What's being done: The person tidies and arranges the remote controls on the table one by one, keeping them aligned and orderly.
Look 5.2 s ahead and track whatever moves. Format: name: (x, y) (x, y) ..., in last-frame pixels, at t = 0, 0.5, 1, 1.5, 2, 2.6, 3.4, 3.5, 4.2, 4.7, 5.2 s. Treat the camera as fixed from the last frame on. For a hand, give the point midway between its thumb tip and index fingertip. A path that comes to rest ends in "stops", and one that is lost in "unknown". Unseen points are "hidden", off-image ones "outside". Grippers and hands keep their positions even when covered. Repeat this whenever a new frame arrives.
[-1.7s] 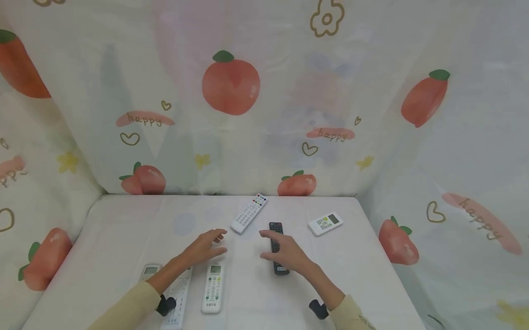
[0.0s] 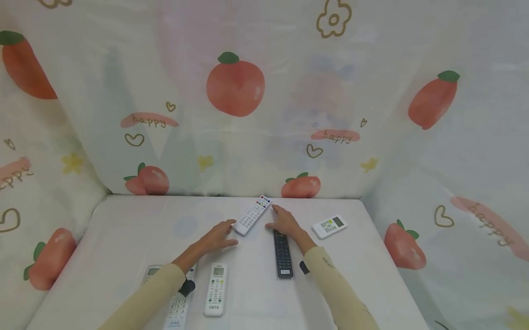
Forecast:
long white TV remote with colored buttons: (251, 215) (251, 215) (251, 219) (251, 223) (254, 223) (253, 233) (255, 246) (255, 248) (256, 263) (255, 274) (255, 281)
left hand: (247, 231) (247, 230) (247, 232) (248, 233) (250, 234) (253, 246) (256, 262) (257, 264) (262, 283) (262, 293) (261, 305)
right hand: (279, 215) (276, 209) (275, 209) (274, 213) (276, 212) (273, 218) (273, 228) (272, 230) (270, 242) (268, 251) (266, 258)

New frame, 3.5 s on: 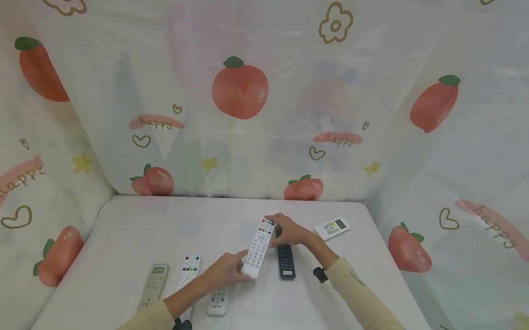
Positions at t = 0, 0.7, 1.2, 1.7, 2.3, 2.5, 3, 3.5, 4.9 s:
long white TV remote with colored buttons: (258, 248) (259, 263) (258, 274) (257, 281) (257, 286) stops
left hand: (260, 265) (265, 283) (264, 293) (263, 306) (262, 313) (262, 314) (262, 315) (263, 312) (270, 263)
right hand: (275, 231) (273, 243) (270, 252) (268, 259) (267, 263) stops

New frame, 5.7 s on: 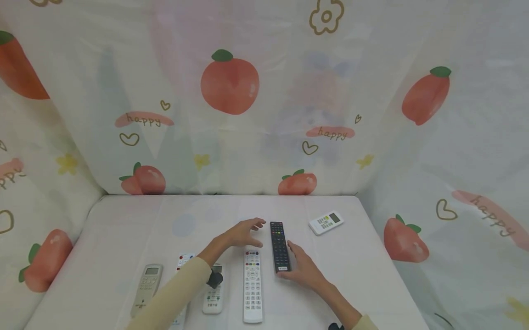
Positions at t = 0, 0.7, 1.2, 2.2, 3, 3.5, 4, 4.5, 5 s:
black TV remote: (280, 247) (280, 247) (280, 248) (283, 252) (291, 262) (294, 276) (294, 279) (294, 281) (296, 284)
left hand: (274, 233) (279, 228) (282, 230) (288, 234) (297, 243) (300, 255) (299, 260) stops
right hand: (291, 256) (290, 260) (293, 261) (295, 265) (304, 278) (306, 293) (307, 297) stops

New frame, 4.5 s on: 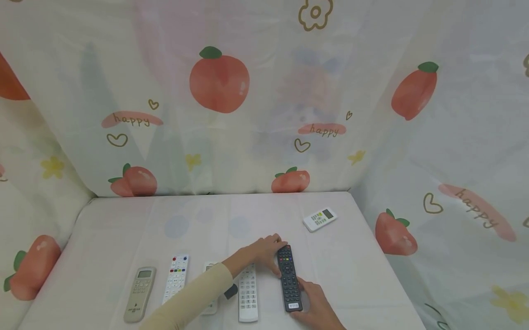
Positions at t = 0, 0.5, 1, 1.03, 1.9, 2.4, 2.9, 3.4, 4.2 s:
left hand: (294, 258) (296, 260) (296, 260) (296, 259) (297, 236) (307, 232) (312, 227) (315, 227) (317, 228)
right hand: (302, 294) (303, 297) (305, 299) (305, 299) (326, 272) (340, 245) (343, 226) (348, 222) (343, 222)

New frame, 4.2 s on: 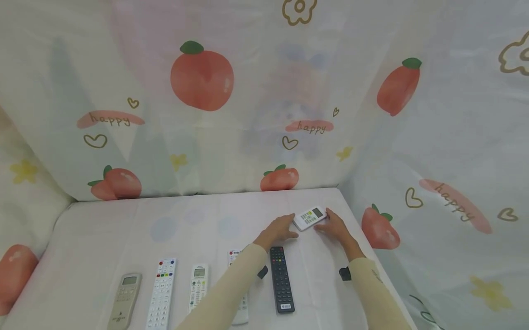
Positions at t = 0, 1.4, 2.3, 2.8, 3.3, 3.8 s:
short white air-conditioner remote: (310, 217) (313, 229) (319, 245) (319, 258) (320, 268) (322, 276)
left hand: (305, 225) (314, 239) (324, 259) (325, 271) (325, 282) (328, 293)
right hand: (331, 218) (329, 225) (331, 239) (327, 249) (328, 259) (329, 266)

